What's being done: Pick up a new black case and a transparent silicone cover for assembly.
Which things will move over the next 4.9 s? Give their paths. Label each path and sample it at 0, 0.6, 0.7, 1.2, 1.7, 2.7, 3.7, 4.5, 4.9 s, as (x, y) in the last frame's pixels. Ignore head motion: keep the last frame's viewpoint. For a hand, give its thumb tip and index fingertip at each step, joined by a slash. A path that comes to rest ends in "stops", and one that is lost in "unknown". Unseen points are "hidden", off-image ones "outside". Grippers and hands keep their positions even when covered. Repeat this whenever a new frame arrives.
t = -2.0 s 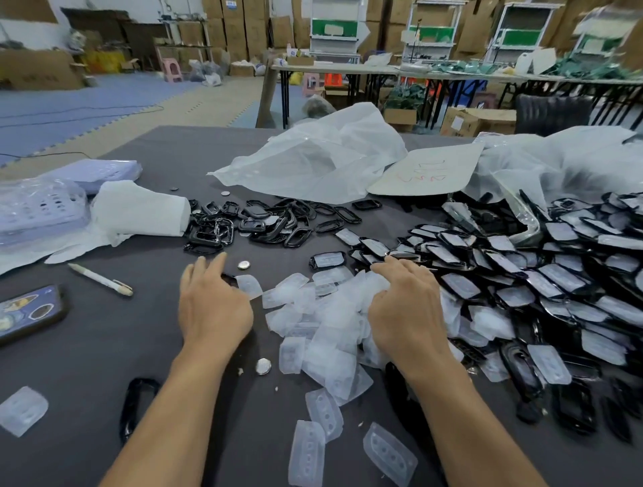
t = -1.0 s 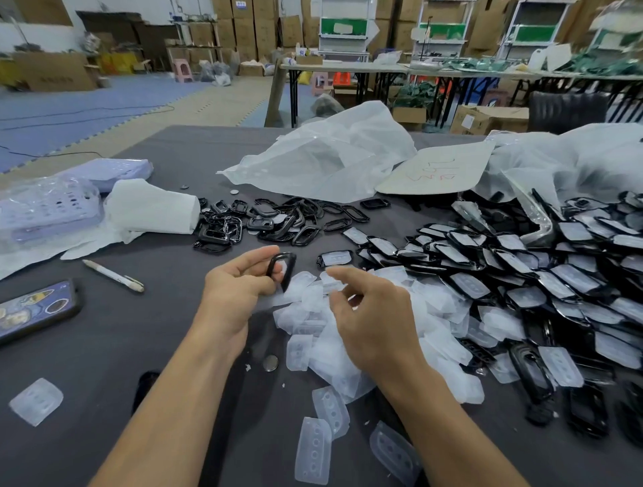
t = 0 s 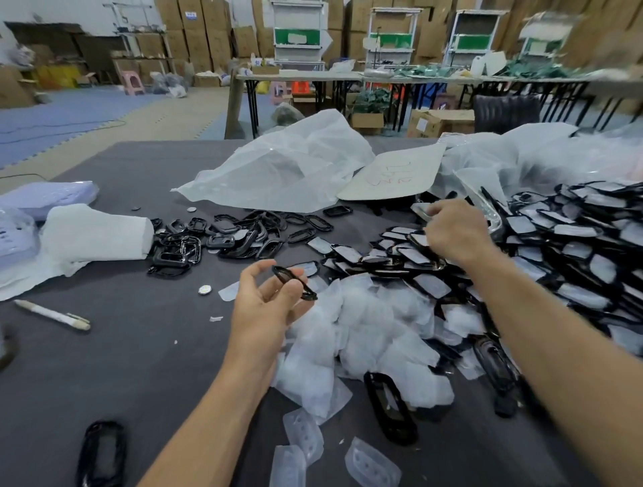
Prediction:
black oval key case frame: (294, 283) (293, 287) (292, 288) (289, 291) (297, 290) (302, 298) (245, 296) (292, 295) (260, 292)
black key case insert: hidden hidden hidden (299, 279) (297, 285) (302, 296) (245, 296) (293, 292) (260, 291)
left hand: (296, 280)/(278, 261) (295, 286)/(285, 269) (293, 287)/(283, 272) (299, 302)/(293, 279) (299, 307)/(303, 274) (302, 309)/(315, 292) (242, 289)/(254, 286) (290, 307)/(299, 295) (258, 297)/(263, 273)
right hand: (437, 226)/(426, 221) (472, 218)/(458, 218) (469, 216)/(450, 216) (317, 288)/(314, 279) (313, 291)/(310, 292) (309, 294)/(321, 301) (299, 306)/(291, 294) stops

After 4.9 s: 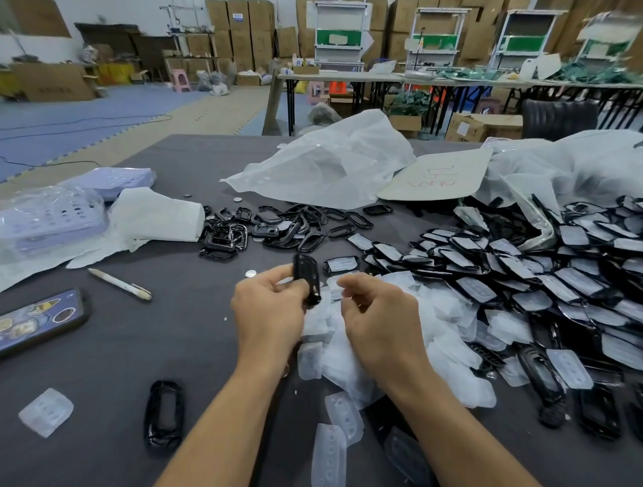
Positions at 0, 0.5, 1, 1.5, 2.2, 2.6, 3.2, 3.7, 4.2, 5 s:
black oval key case frame: (306, 278) (280, 272) (304, 276) (324, 286) (342, 285) (344, 283) (341, 285) (337, 284) (339, 289) (339, 289)
black key case insert: (306, 277) (280, 272) (304, 276) (322, 283) hidden hidden hidden hidden hidden hidden
left hand: (303, 283)/(312, 259) (280, 278)/(293, 272) (304, 281)/(312, 269) (331, 288)/(329, 269) (349, 295)/(346, 264) (344, 300)/(350, 267) (337, 288)/(342, 272) (328, 283)/(329, 267) (325, 283)/(325, 275) (323, 273)/(329, 266)
right hand: (342, 297)/(334, 278) (327, 314)/(319, 318) (352, 285)/(343, 273) (347, 284)/(345, 284) (353, 273)/(351, 285) (351, 274)/(354, 285) (349, 271)/(358, 299) (344, 284)/(349, 286) (344, 286)/(345, 286) (358, 283)/(342, 275)

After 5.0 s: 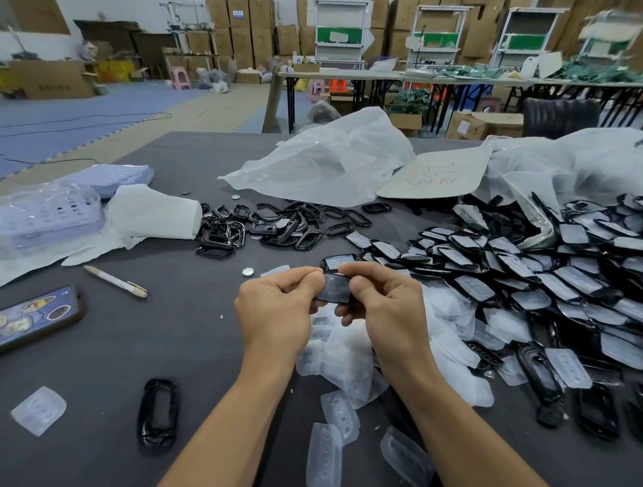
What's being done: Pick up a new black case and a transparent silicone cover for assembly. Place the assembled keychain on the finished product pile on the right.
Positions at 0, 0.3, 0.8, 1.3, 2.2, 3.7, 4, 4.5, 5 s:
black oval key case frame: hidden hidden hidden hidden hidden (342, 276) (331, 266) (341, 272) (311, 257)
left hand: (319, 271)/(325, 263) (316, 266)/(319, 259) (299, 252)/(310, 265) (315, 291)/(324, 279) (294, 235)/(300, 214) (331, 275)/(337, 261) (314, 269)/(322, 256) (326, 271)/(334, 261) (298, 263)/(300, 251)
right hand: (354, 281)/(338, 273) (338, 286)/(339, 268) (355, 287)/(350, 270) (338, 302)/(333, 263) (371, 281)/(369, 265) (459, 221)/(451, 209) (494, 223)/(498, 229) (480, 235)/(486, 222) (463, 207)/(455, 209)

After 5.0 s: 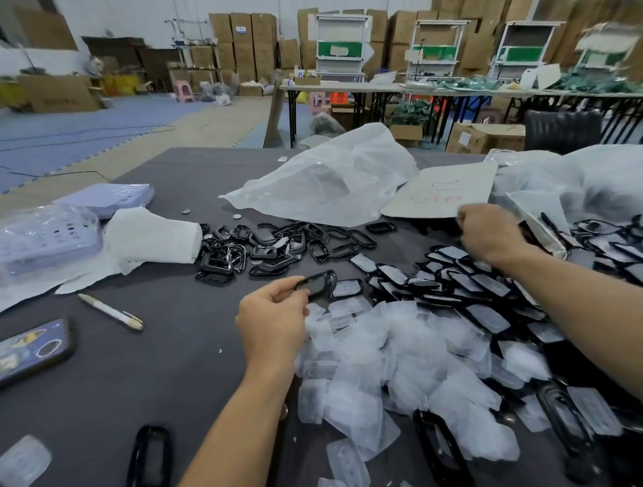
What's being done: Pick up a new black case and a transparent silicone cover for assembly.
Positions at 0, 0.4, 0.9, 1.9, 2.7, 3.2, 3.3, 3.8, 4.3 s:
black oval key case frame: (315, 285) (275, 294) (285, 318) (322, 322) (330, 304) (335, 308) (335, 310) (331, 324) (327, 318)
black key case insert: hidden hidden (322, 267) hidden (334, 299) (343, 304) (346, 304) (331, 323) (327, 317)
handful of black plastic inserts: hidden (308, 299) (325, 305) stops
left hand: (301, 292)/(303, 280) (257, 296)/(263, 283) (260, 316)/(280, 302) (318, 310)/(325, 300) (308, 305)/(320, 293) (308, 306)/(320, 294) (307, 308)/(318, 296) (319, 321)/(337, 305) (313, 315)/(315, 301)
right hand: (473, 229)/(464, 232) (318, 282)/(299, 286) (321, 270)/(308, 270) (326, 305)/(330, 318) (347, 301)/(345, 292) (358, 297)/(353, 290) (361, 297)/(354, 288) (341, 316)/(321, 299) (331, 316)/(328, 298)

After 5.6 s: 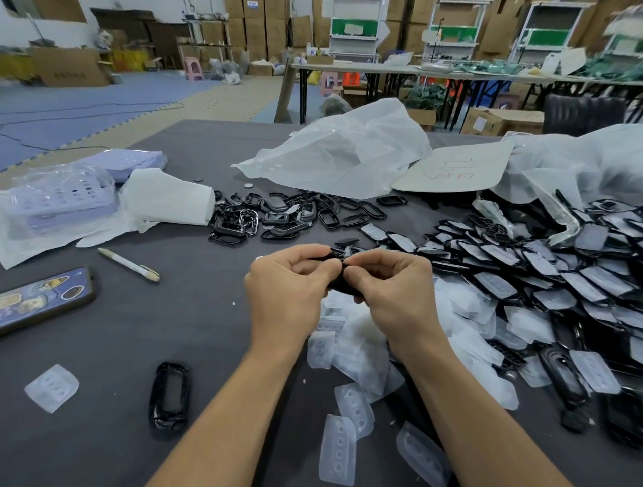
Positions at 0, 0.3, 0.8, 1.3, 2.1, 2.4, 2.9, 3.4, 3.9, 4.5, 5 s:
black oval key case frame: (342, 277) (338, 283) (341, 282) (307, 261) (304, 261) (315, 268) (317, 269) (320, 273) (316, 277) (238, 252) (269, 258)
black key case insert: (342, 277) (338, 283) (341, 282) (307, 261) (304, 261) (315, 268) (317, 269) (320, 273) (316, 277) (238, 252) (269, 258)
translucent silicone cover: hidden hidden hidden hidden hidden (353, 275) (346, 276) (351, 271) (340, 268) hidden hidden
translucent silicone cover: hidden hidden hidden hidden hidden hidden hidden hidden hidden (271, 272) (324, 273)
left hand: (336, 262)/(330, 250) (330, 282)/(331, 263) (323, 268)/(329, 260) (293, 255)/(308, 251) (293, 252)/(302, 249) (303, 258)/(314, 254) (305, 259)/(318, 253) (310, 264)/(321, 257) (310, 264)/(319, 254) (225, 251)/(229, 248) (258, 257)/(261, 254)
right hand: (344, 270)/(343, 266) (340, 277)/(337, 276) (345, 283)/(338, 275) (335, 273)/(334, 261) (337, 275)/(333, 287) (346, 271)/(355, 280) (344, 271)/(344, 279) (351, 255)/(351, 267) (353, 276)/(349, 267) (298, 268)/(274, 266) (327, 270)/(332, 266)

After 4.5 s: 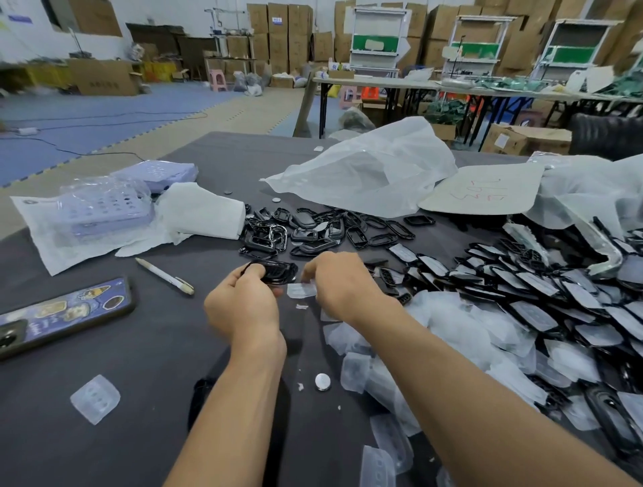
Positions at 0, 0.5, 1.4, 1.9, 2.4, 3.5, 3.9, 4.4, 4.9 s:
black oval key case frame: (271, 271) (301, 277) (365, 306) (363, 307) (374, 305) (390, 303) stops
black key case insert: (271, 271) (301, 277) (365, 306) (363, 307) (374, 305) hidden hidden hidden hidden
translucent silicone cover: (300, 290) (357, 296) (394, 300) (410, 290) (402, 293) (384, 301) (385, 295) (386, 301) (383, 301)
left hand: (259, 269)/(264, 267) (289, 276)/(294, 273) (354, 295)/(370, 292) (352, 294)/(368, 290) (362, 300)/(374, 296) (374, 298)/(398, 296) (382, 306)/(396, 291) (374, 306)/(392, 293) (368, 307)/(381, 296)
right hand: (328, 287)/(303, 284) (360, 294)/(366, 290) (397, 292)/(396, 293) (392, 301)/(401, 298) (387, 292)/(397, 297) (388, 294)/(393, 308) (390, 296)/(397, 308) (385, 299)/(402, 278) (394, 301)/(394, 291)

